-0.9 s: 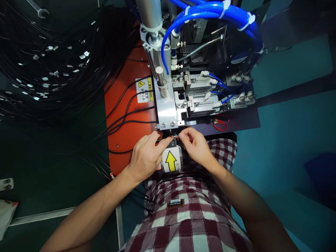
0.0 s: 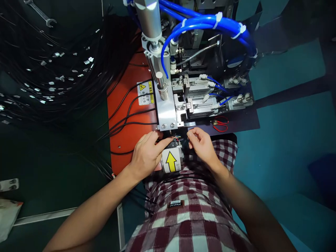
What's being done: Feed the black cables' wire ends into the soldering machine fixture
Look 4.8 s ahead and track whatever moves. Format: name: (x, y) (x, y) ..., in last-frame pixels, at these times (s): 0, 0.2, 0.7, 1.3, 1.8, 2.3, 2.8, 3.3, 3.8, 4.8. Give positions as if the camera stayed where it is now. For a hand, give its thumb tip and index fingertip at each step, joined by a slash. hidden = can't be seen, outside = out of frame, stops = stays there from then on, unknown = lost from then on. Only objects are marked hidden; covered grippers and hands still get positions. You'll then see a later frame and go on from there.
right hand: (185, 134)/(186, 139) (182, 136)/(182, 138) (180, 136)/(180, 140) (180, 137)/(180, 141) (180, 137)/(180, 140) (181, 136)/(181, 140) (178, 136)/(178, 140) (181, 137)/(180, 140) (183, 136)/(183, 139) (180, 136)/(180, 140)

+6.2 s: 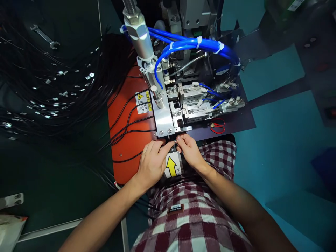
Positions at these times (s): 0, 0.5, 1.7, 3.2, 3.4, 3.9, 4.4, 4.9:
black cable with stripped wire ends: (120, 162) (118, 161) (115, 151) stops
black cable with stripped wire ends: hidden hidden hidden hidden hidden hidden (79, 193) (113, 170)
left hand: (165, 151)/(172, 142) (163, 151)/(171, 143) (151, 160)/(153, 144) (132, 196)/(141, 194) (132, 199)/(139, 200) (122, 205)/(136, 199) (81, 219)/(99, 208) (157, 171)/(162, 166)
right hand: (176, 135)/(177, 143) (176, 135)/(178, 143) (202, 139)/(195, 141) (186, 173)/(188, 178) (180, 186)/(183, 192) (178, 185)/(182, 192) (174, 188)/(174, 194) (180, 159)/(178, 156)

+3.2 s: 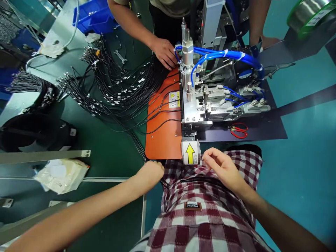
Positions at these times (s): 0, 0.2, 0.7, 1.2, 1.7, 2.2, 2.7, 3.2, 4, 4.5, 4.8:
black cable with stripped wire ends: hidden hidden hidden (133, 147) (151, 141) (153, 146) (154, 143) (154, 145) stops
left hand: (154, 174)/(160, 175) (154, 175)/(159, 178) (147, 177)/(157, 177) (131, 163)/(141, 161) (180, 151)/(184, 150) (199, 144)/(199, 141) (198, 141)/(196, 145) (198, 144)/(195, 147) (197, 144)/(195, 142) (193, 141)/(191, 146) (195, 141)/(193, 145)
right hand: (204, 156)/(205, 163) (198, 166)/(199, 173) (196, 165)/(198, 172) (193, 164)/(192, 170) (199, 144)/(198, 143) (203, 143)/(201, 140) (202, 139)/(201, 142) (200, 142)/(201, 147) (195, 145)/(196, 149) (193, 147)/(194, 150) (198, 146)/(198, 146)

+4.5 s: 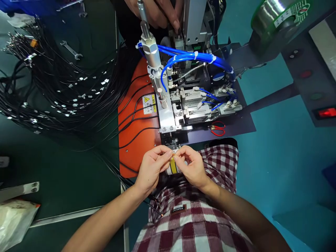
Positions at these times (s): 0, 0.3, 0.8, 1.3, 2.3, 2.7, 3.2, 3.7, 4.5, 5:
left hand: (173, 152)/(172, 157) (175, 152)/(174, 156) (173, 153)/(172, 154) (172, 152)/(172, 154) (178, 154)/(175, 160) (179, 156)/(177, 156) (177, 157)/(174, 159) (168, 148)/(175, 144) (166, 147)/(174, 141) (167, 147)/(174, 141)
right hand: (174, 157)/(176, 160) (179, 156)/(179, 155) (175, 153)/(177, 156) (176, 153)/(177, 157) (179, 154)/(179, 158) (178, 154)/(180, 160) (180, 157)/(182, 162) (180, 139)/(182, 143) stops

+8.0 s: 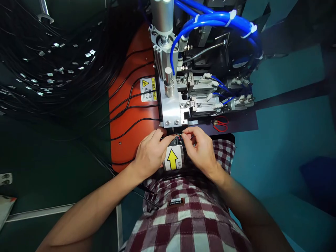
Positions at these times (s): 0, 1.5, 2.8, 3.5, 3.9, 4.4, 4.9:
black cable with stripped wire ends: (119, 164) (120, 174) (126, 170) (110, 200) (83, 219) stops
left hand: (168, 142)/(174, 136) (166, 141)/(173, 137) (166, 145)/(174, 137) (162, 149)/(168, 138) (154, 152)/(154, 137) (152, 150)/(156, 136) (149, 138)/(152, 124)
right hand: (184, 134)/(183, 134) (180, 141)/(180, 143) (181, 130)/(181, 136) (181, 129)/(181, 136) (181, 130)/(181, 135) (200, 132)/(193, 136) (215, 141)/(209, 143)

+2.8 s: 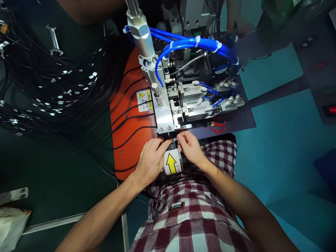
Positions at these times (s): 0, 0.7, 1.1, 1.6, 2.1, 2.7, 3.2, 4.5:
black cable with stripped wire ends: (121, 170) (108, 194) (87, 209) stops
left hand: (164, 149)/(171, 141) (160, 153)/(165, 142) (153, 157)/(152, 143) (151, 155)/(154, 142) (147, 144)/(150, 131) (132, 197)/(134, 199) (111, 201)/(131, 184) (158, 166)/(162, 157)
right hand: (177, 134)/(178, 140) (177, 133)/(178, 140) (177, 134)/(178, 139) (195, 135)/(190, 138) (212, 142)/(207, 145) (215, 147)/(213, 151) (175, 190)/(172, 191) (173, 166)/(167, 164)

